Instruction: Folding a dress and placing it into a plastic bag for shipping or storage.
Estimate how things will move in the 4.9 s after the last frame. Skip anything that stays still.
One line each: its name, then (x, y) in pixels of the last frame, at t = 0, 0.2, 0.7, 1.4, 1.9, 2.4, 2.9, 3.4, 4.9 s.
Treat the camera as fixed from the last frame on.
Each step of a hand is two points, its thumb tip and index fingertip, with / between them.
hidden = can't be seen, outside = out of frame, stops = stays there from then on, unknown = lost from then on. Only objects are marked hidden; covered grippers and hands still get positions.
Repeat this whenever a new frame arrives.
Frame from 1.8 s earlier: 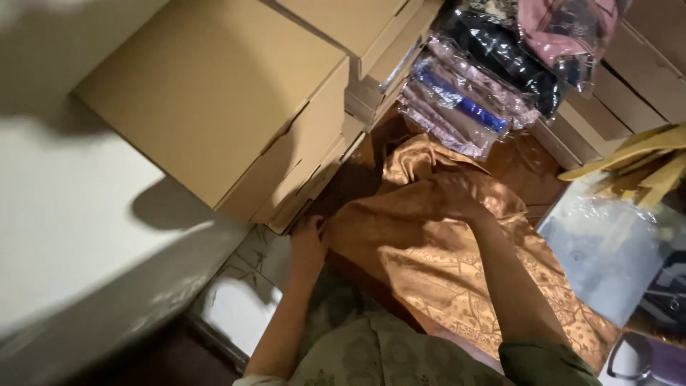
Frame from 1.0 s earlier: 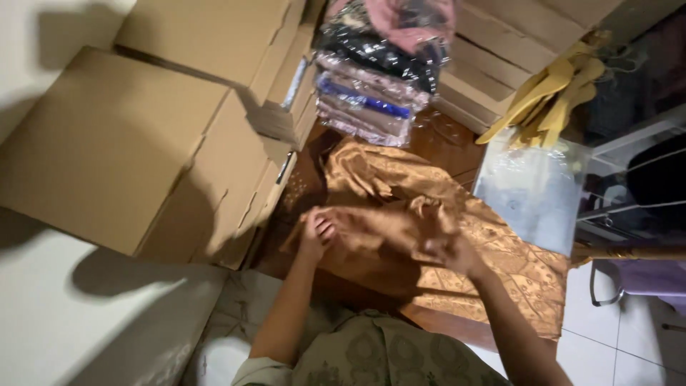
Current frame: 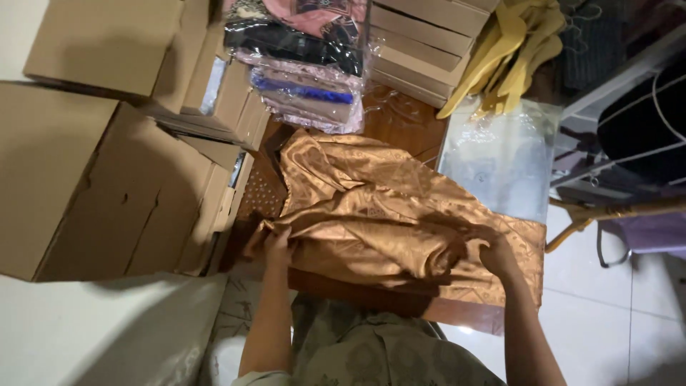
copper satin dress: (391, 218) (391, 221) (394, 219) (391, 219) (399, 221) (399, 220) (408, 222) (410, 219) (435, 217)
left hand: (291, 221)/(280, 224) (291, 223)/(281, 225) (291, 225)/(284, 231) (291, 234)/(284, 214) (385, 276)/(394, 252) (404, 261)/(392, 230) (409, 240)/(403, 234) (485, 254)/(483, 247) (464, 195)/(462, 160)
right hand: (470, 241)/(462, 231) (457, 254)/(472, 242) (467, 245)/(499, 236) (392, 252)/(417, 237) (497, 285)/(503, 282) (527, 232)/(533, 216) (535, 266)/(534, 263) (538, 278)/(536, 276) (549, 190)/(549, 173)

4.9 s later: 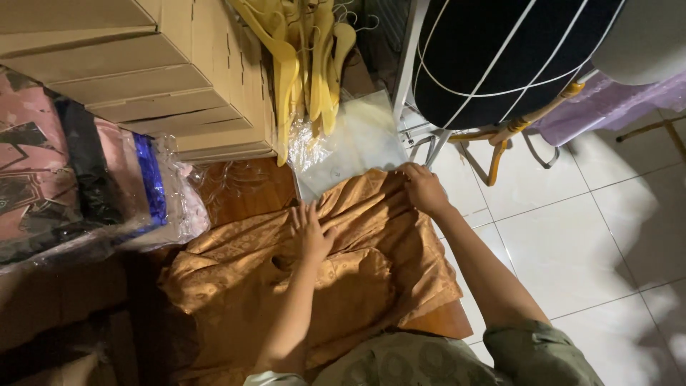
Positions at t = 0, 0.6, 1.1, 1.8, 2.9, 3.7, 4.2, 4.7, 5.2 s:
copper satin dress: (316, 273) (314, 272) (316, 271) (318, 272) (306, 273) (313, 280) (317, 291) (339, 295) (327, 296)
left hand: (338, 231)/(315, 201) (384, 250)/(391, 233) (374, 250)/(380, 251) (357, 259)/(366, 262) (320, 220)/(320, 194) (301, 246)/(310, 240) (292, 271)/(304, 266) (308, 313)/(315, 303) (306, 323)/(312, 314)
right hand: (407, 184)/(398, 168) (416, 225)/(411, 215) (453, 222)/(461, 210) (456, 210)/(451, 196) (346, 202)/(335, 191) (428, 222)/(423, 217) (446, 242)/(443, 233) (501, 254)/(496, 255) (475, 269)/(475, 262)

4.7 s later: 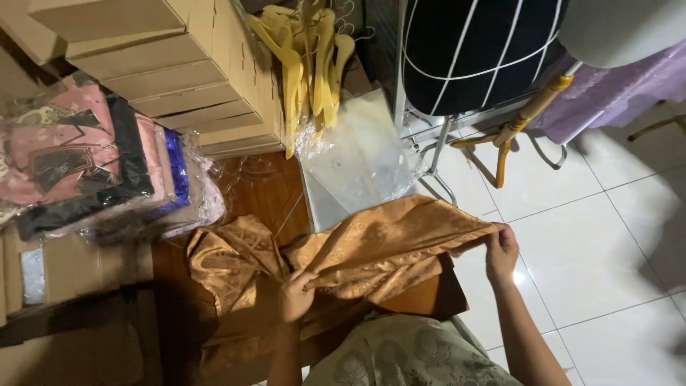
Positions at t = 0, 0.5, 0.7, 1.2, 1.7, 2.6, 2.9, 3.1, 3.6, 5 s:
copper satin dress: (338, 268) (329, 274) (330, 278) (313, 277) (305, 278) (265, 287) (282, 287) (288, 290) (273, 300) (289, 287)
left hand: (310, 285)/(316, 275) (309, 298)/(315, 289) (305, 297)/(306, 289) (311, 303)/(304, 294) (302, 302)/(307, 289) (198, 277)/(171, 255) (203, 277)/(200, 260) (192, 281)/(195, 272) (179, 279)/(182, 271) (227, 302)/(232, 294)
right hand: (489, 229)/(485, 230) (471, 250)/(470, 243) (472, 235)/(467, 241) (418, 222)/(419, 210) (286, 264)/(285, 252) (232, 336)/(231, 339) (225, 283)/(222, 249) (212, 281)/(222, 268) (230, 363)/(225, 361) (362, 259)/(377, 253)

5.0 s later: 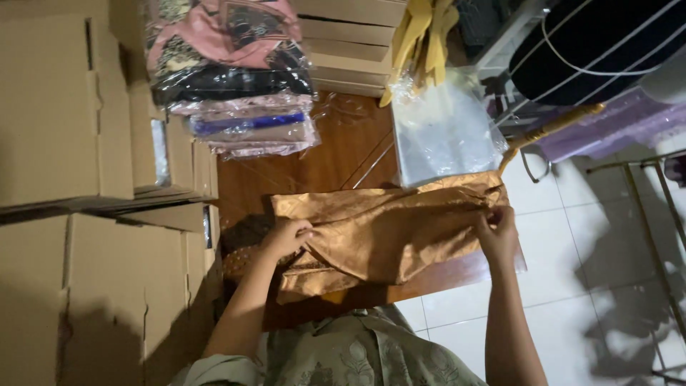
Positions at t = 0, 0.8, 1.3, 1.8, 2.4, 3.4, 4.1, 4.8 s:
copper satin dress: (388, 231) (386, 230) (392, 227) (396, 226) (406, 218) (396, 224) (388, 224) (390, 230)
left hand: (310, 238)/(312, 231) (305, 244)/(303, 223) (299, 239)/(300, 218) (299, 241)/(299, 218) (346, 271)/(358, 244) (261, 228)/(273, 203) (271, 201)/(279, 194) (294, 264)/(295, 255)
right hand: (474, 214)/(487, 211) (443, 215)/(447, 201) (413, 223)/(432, 205) (437, 214)/(455, 196) (451, 204)/(469, 189) (346, 250)/(341, 224) (343, 245)/(336, 220) (325, 273)/(315, 255)

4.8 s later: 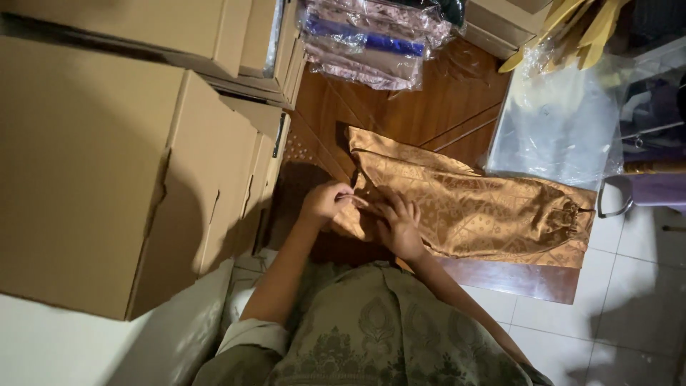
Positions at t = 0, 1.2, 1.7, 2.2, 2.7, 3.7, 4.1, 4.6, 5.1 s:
copper satin dress: (461, 209) (458, 209) (458, 210) (461, 211) (458, 208) (476, 207) (477, 206) (478, 210) (505, 211)
left hand: (349, 203)/(351, 194) (354, 189)/(363, 179) (359, 212)/(370, 200) (383, 238)/(378, 228) (406, 218)/(394, 198) (463, 220)/(459, 171) (488, 234)/(500, 190) (556, 263)/(578, 228) (533, 253)/(547, 219)
right hand: (376, 224)/(374, 203) (384, 198)/(385, 192) (409, 230)/(419, 218) (420, 230)/(421, 225) (478, 204)/(487, 199) (528, 221)/(555, 205) (565, 261)/(575, 264) (572, 245)/(540, 241) (618, 233)/(610, 227)

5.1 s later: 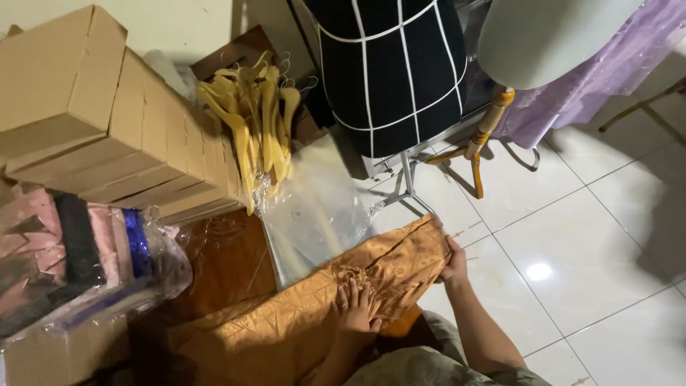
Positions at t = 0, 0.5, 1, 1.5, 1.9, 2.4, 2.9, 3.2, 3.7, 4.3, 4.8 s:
copper satin dress: (327, 306) (361, 277) (360, 288) (259, 349) (224, 364) (263, 360) (298, 326) (291, 334) (279, 348) (294, 333) (294, 336)
left hand: (379, 321)/(366, 283) (378, 320)/(364, 287) (365, 298)/(354, 275) (238, 342)/(270, 311) (192, 362)/(233, 331) (202, 384)/(246, 359) (249, 364)/(244, 361) (218, 364)/(216, 367) (204, 372)/(193, 368) (353, 342)/(332, 313) (360, 320)/(350, 301)
right hand: (449, 237)/(442, 237) (482, 198)/(483, 182) (443, 239)/(447, 229) (273, 379)/(254, 329) (221, 374)/(202, 326) (226, 367)/(237, 365) (281, 326)/(279, 301) (302, 307)/(307, 298) (314, 326)/(305, 299) (396, 274)/(411, 256) (385, 289)/(397, 283)

